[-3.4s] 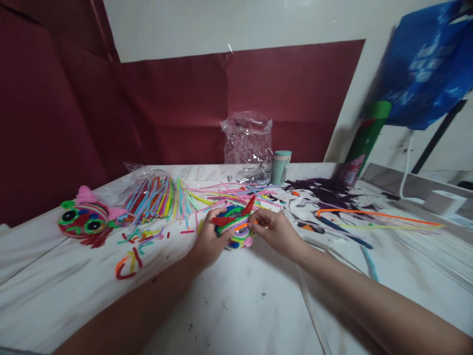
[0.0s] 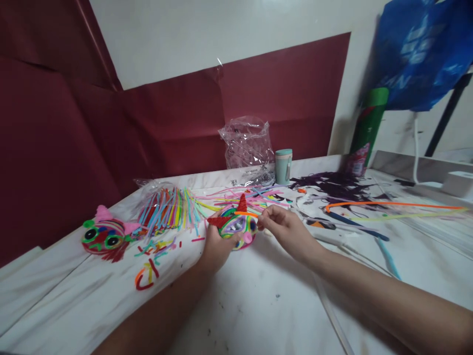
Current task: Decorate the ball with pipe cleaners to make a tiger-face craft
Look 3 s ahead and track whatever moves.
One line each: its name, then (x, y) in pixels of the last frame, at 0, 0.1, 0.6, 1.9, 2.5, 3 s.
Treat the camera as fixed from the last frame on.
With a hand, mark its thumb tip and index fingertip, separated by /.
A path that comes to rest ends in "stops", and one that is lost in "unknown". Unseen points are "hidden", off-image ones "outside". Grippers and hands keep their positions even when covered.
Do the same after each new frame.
short orange pipe cleaner: (247, 214) (245, 218) (242, 229) (242, 232) (245, 233) (247, 231)
left hand: (240, 233)/(224, 211) (240, 232)/(224, 211) (240, 233)/(224, 213) (232, 227)/(225, 211) stops
right hand: (256, 218)/(262, 225) (255, 220)/(260, 227) (253, 231)/(258, 239) (252, 234)/(255, 239) (251, 236)/(253, 244) (255, 235)/(258, 241)

